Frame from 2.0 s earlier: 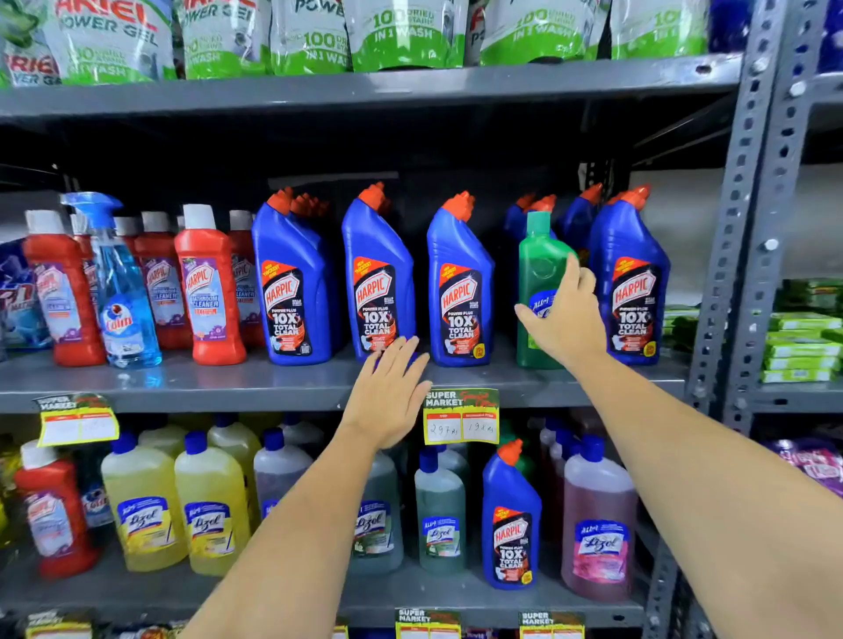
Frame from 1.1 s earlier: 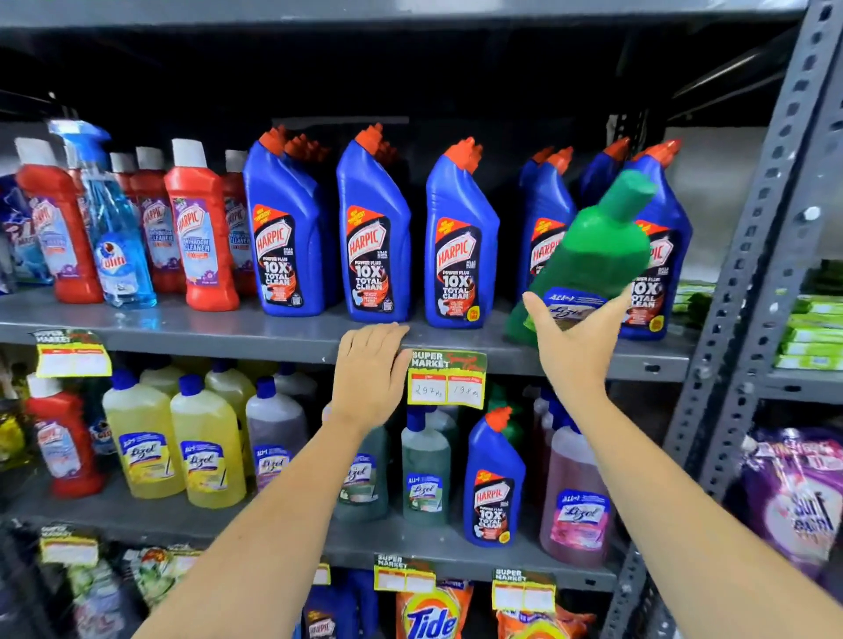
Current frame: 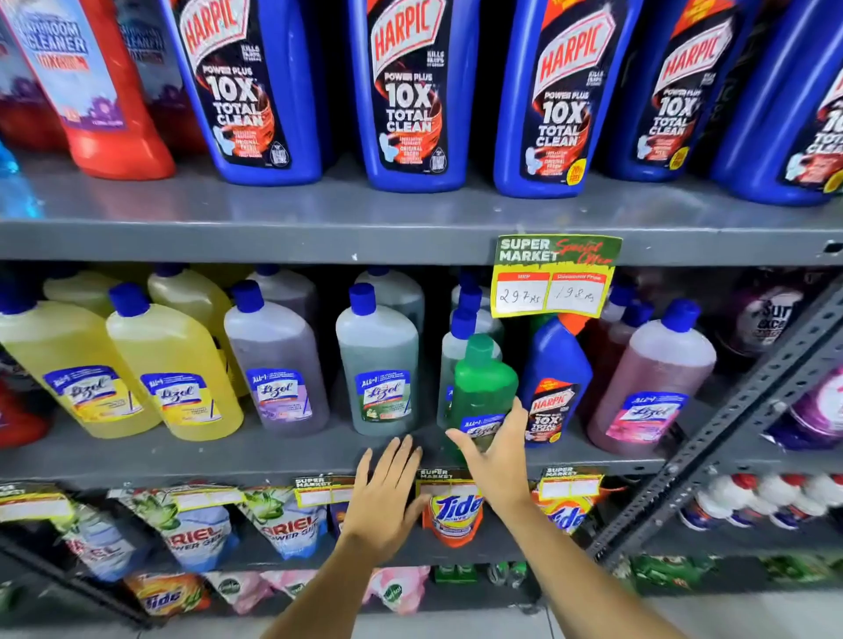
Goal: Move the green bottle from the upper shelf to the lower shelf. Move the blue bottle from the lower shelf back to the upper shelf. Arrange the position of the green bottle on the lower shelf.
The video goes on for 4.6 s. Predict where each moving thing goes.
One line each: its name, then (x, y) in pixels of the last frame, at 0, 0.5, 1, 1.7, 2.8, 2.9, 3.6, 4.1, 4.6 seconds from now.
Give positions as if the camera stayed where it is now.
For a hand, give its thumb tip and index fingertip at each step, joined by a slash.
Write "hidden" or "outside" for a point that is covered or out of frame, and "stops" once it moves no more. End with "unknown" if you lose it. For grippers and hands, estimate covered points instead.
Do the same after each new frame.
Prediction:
blue Harpic toilet cleaner bottle: (553, 381) (553, 381) (566, 395) outside (728, 40) (730, 40) (726, 40) (704, 94) (704, 94)
left hand: (427, 489)/(414, 457) (425, 491)/(412, 456) (420, 483)/(414, 441) (518, 236)/(506, 209) (520, 233)/(507, 209) (520, 233)/(507, 209) (525, 232)/(511, 206) (500, 240)/(500, 197) (456, 467)/(433, 428)
right hand: (448, 433)/(497, 394) (533, 410)/(591, 398) (525, 407)/(589, 384) (838, 38)/outside (623, 173)/(773, 81) (620, 173)/(771, 82) (622, 174)/(762, 82) (711, 168)/(786, 110) (472, 408)/(515, 363)

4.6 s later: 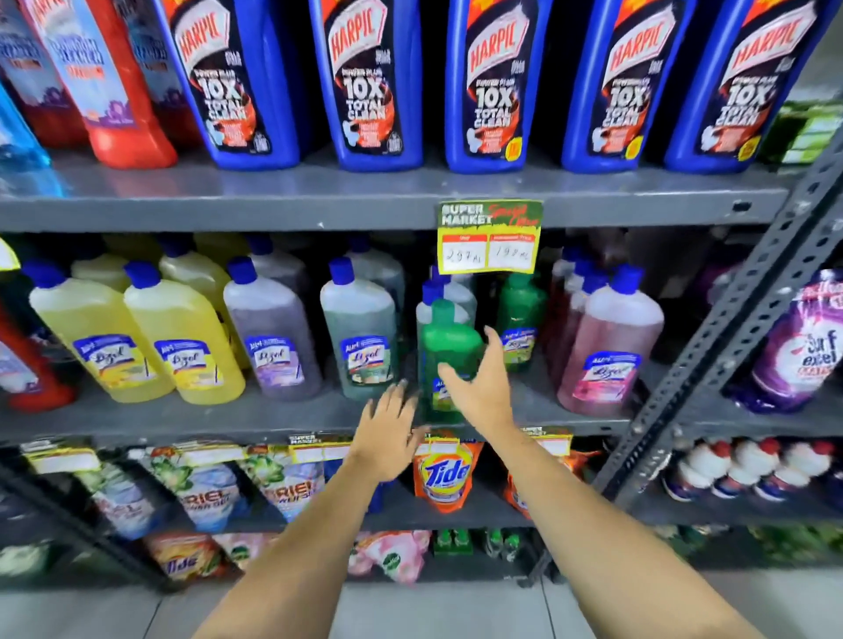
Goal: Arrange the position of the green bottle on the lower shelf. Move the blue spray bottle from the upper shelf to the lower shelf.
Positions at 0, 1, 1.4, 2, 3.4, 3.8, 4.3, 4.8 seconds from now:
green Lizol bottle: (449, 362) (524, 352) (524, 350) (524, 345) (483, 375) hidden hidden hidden
blue Colin spray bottle: (14, 136) (14, 136) (14, 136) (14, 136) (14, 136) (14, 136) (14, 136) outside
left hand: (429, 421)/(411, 390) (422, 448)/(409, 407) (422, 446)/(410, 410) (417, 449)/(409, 410) outside outside outside outside
right hand: (440, 366)/(481, 328) (490, 376)/(548, 344) (484, 388)/(549, 363) (490, 385)/(547, 358) (155, 178)/(163, 103) outside outside outside

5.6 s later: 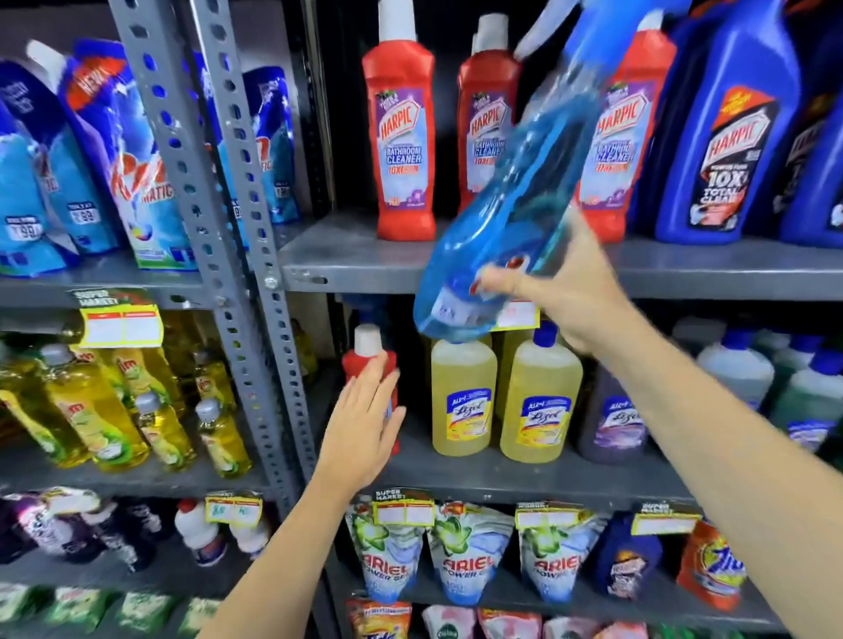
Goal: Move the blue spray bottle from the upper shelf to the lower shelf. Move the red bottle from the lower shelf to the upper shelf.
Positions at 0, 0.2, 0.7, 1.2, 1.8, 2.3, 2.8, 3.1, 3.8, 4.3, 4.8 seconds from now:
blue Colin spray bottle: (514, 191) (446, 360) (451, 410) (445, 408) stops
red Harpic bathroom cleaner bottle: (370, 382) (370, 382) (370, 382) (370, 382) (370, 382) (373, 396) (402, 310) (520, 75) (495, 137) stops
left hand: (401, 403)/(396, 370) (395, 474)/(385, 448) (395, 505)/(386, 465) (396, 510)/(383, 478) (392, 511)/(379, 484) (397, 513)/(378, 483) (409, 498)/(390, 454) (399, 318)/(399, 291) (420, 284)/(418, 253) stops
right hand: (480, 285)/(514, 213) (446, 424)/(460, 362) (443, 451)/(461, 410) (441, 449)/(461, 406) (375, 418)/(397, 379) (359, 416)/(382, 394) (376, 349)/(404, 317) (481, 108)/(518, 92) (476, 192)/(496, 151) (474, 231)/(497, 182) (482, 233)/(508, 189)

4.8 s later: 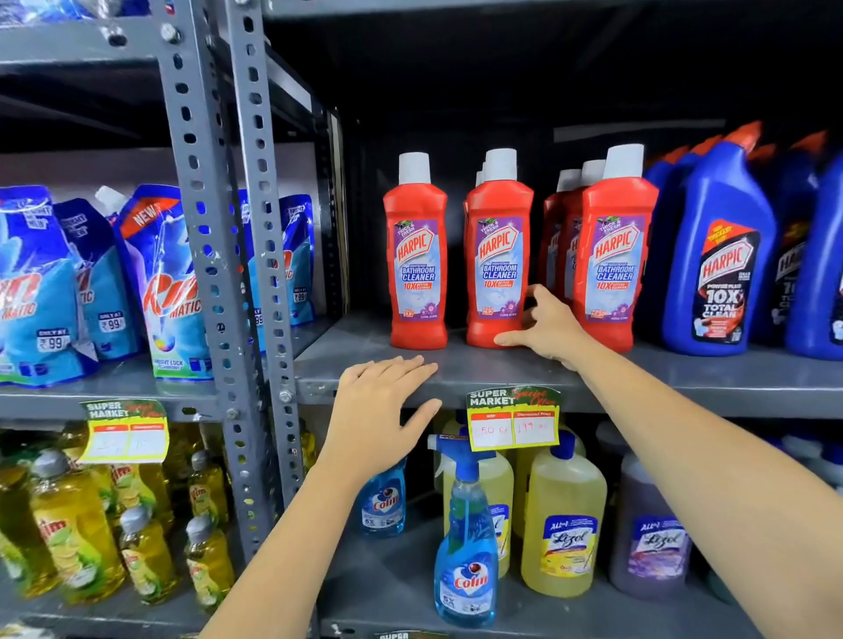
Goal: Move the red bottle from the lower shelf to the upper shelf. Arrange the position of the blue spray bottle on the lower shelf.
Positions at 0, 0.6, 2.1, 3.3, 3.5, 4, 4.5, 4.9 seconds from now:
blue Colin spray bottle: (466, 540) (466, 540) (466, 540) (386, 507) (374, 504) stops
red Harpic bathroom cleaner bottle: (498, 256) (503, 256) (498, 277) stops
left hand: (435, 398)/(432, 365) (433, 398)/(430, 367) (397, 608)/(383, 551) outside/(366, 617) outside/(368, 598) outside/(363, 620) outside/(370, 594) outside/(370, 592)
right hand: (493, 342)/(515, 300) (502, 338)/(518, 302) (485, 504)/(485, 491) (387, 557)/(413, 520) (373, 553)/(399, 513) (371, 552)/(385, 503) (366, 549)/(386, 490) (371, 549)/(385, 494)

